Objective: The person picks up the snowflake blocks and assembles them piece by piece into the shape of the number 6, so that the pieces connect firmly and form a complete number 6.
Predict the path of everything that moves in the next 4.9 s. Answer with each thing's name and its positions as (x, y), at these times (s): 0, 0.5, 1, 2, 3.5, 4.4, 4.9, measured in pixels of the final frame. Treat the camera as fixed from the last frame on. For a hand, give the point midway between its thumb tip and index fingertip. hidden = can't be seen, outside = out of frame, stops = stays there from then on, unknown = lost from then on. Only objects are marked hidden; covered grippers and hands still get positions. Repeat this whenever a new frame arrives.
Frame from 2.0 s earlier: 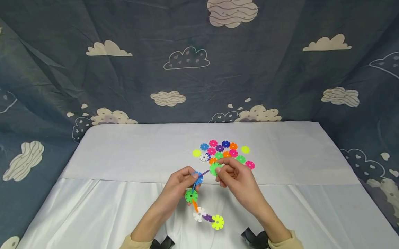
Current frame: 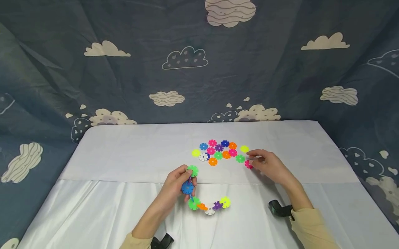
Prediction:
multicolored snowflake block chain: (188, 187) (185, 184) (186, 187) (193, 192) (194, 198) (191, 193) (189, 192)
green snowflake block: (193, 171) (187, 167) (188, 170) (199, 174) (202, 182) (195, 175) (191, 173)
pink snowflake block: (248, 164) (251, 166) (248, 163) (212, 171) (209, 180) (200, 170) (196, 166)
left hand: (199, 175) (194, 169) (195, 172) (206, 177) (208, 183) (201, 175) (198, 174)
right hand: (253, 159) (253, 166) (252, 163) (220, 170) (216, 179) (243, 157) (242, 160)

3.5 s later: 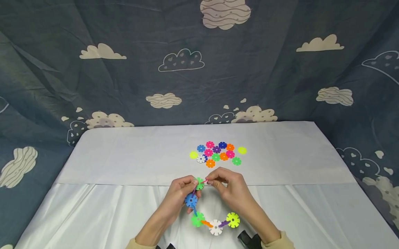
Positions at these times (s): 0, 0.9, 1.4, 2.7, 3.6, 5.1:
multicolored snowflake block chain: (191, 201) (189, 195) (186, 194) (185, 195) (189, 199) (192, 209)
green snowflake block: (199, 184) (192, 177) (188, 175) (189, 177) (196, 182) (189, 193)
pink snowflake block: (206, 182) (197, 171) (193, 168) (196, 170) (204, 179) (193, 185)
green snowflake block: (237, 161) (237, 161) (235, 162) (230, 168) (212, 175) (197, 177)
left hand: (206, 185) (199, 177) (195, 176) (197, 177) (204, 183) (203, 179)
right hand: (213, 181) (241, 158) (239, 161) (236, 167) (218, 172) (216, 171)

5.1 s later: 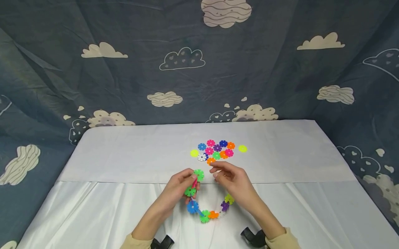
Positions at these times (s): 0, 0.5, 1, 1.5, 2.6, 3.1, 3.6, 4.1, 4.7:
yellow snowflake block: (243, 148) (243, 148) (243, 148) (245, 152) (213, 170) (206, 173) (203, 176) (200, 172) (200, 177)
right hand: (217, 169) (233, 157) (246, 147) (249, 151) (220, 169) (214, 174) (211, 176) (228, 164) (218, 160)

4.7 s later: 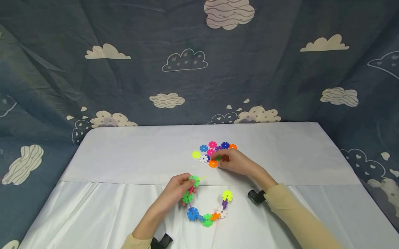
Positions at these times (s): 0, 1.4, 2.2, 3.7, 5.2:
multicolored snowflake block chain: (193, 214) (193, 212) (193, 214) (192, 222) (197, 219)
green snowflake block: (188, 198) (187, 196) (189, 198) (184, 206) (186, 206)
pink snowflake block: (191, 190) (192, 188) (193, 191) (187, 198) (186, 198)
green snowflake block: (195, 181) (195, 180) (197, 183) (191, 192) (187, 189)
yellow snowflake block: (201, 179) (202, 177) (205, 180) (197, 186) (191, 182)
orange snowflake block: (213, 163) (220, 171) (214, 177) (202, 180) (195, 175)
right hand: (220, 161) (225, 170) (218, 173) (212, 178) (238, 158)

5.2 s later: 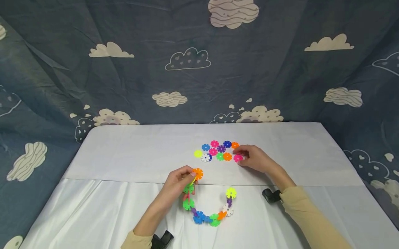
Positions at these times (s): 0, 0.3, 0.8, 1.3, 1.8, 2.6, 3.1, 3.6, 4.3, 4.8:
multicolored snowflake block chain: (199, 218) (199, 218) (200, 218) (201, 218) (204, 218) (203, 218) (207, 219) (208, 220) (211, 225) (210, 224)
green snowflake block: (188, 205) (188, 205) (189, 205) (191, 205) (193, 205) (193, 205) (196, 207) (194, 210) (196, 217) (195, 216)
pink snowflake block: (188, 196) (189, 197) (189, 197) (191, 199) (194, 200) (194, 200) (196, 200) (191, 202) (193, 208) (193, 206)
green snowflake block: (190, 187) (190, 188) (190, 189) (193, 191) (196, 194) (196, 194) (197, 193) (189, 193) (190, 199) (190, 198)
yellow snowflake block: (193, 181) (194, 182) (194, 183) (198, 185) (200, 189) (199, 188) (200, 188) (192, 186) (195, 192) (195, 190)
orange snowflake block: (198, 174) (198, 174) (199, 175) (203, 177) (205, 181) (204, 180) (204, 179) (197, 179) (200, 186) (199, 183)
pink snowflake block: (238, 158) (240, 160) (236, 166) (217, 178) (216, 181) (213, 179) (212, 179) (204, 175) (207, 183) (207, 181)
left hand: (202, 175) (203, 176) (204, 176) (208, 178) (211, 183) (210, 180) (211, 180) (203, 179) (206, 186) (207, 184)
right hand: (240, 158) (243, 160) (242, 163) (224, 174) (222, 177) (219, 174) (218, 175) (232, 165) (234, 155) (233, 159)

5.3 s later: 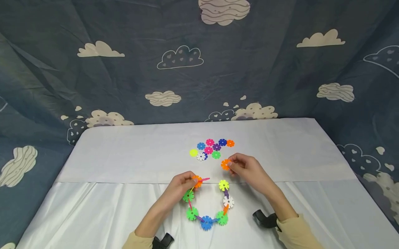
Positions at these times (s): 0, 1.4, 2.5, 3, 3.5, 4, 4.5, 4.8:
pink snowflake block: (190, 205) (187, 200) (186, 211) (187, 213) (186, 212) (187, 210) stops
green snowflake block: (188, 196) (189, 191) (182, 204) (182, 205) (183, 204) (183, 203) (186, 201) (186, 200)
yellow snowflake block: (192, 188) hidden (184, 196) (184, 197) (184, 196) (185, 196) hidden hidden
orange snowflake block: (198, 182) (195, 177) (189, 189) (190, 189) (189, 189) (191, 188) stops
orange snowflake block: (226, 165) (211, 175) (201, 180) (201, 181) (201, 179) (202, 178) (203, 175) (203, 173)
green snowflake block: (216, 154) (216, 154) (216, 154) (216, 154) (220, 160) (222, 163) (224, 165) (215, 173)
left hand: (204, 181) (203, 178) (204, 182) (205, 181) (204, 180) (206, 178) (207, 176) (207, 173)
right hand: (232, 164) (217, 174) (228, 163) (226, 153) (223, 159) (227, 163) (228, 165) (221, 171)

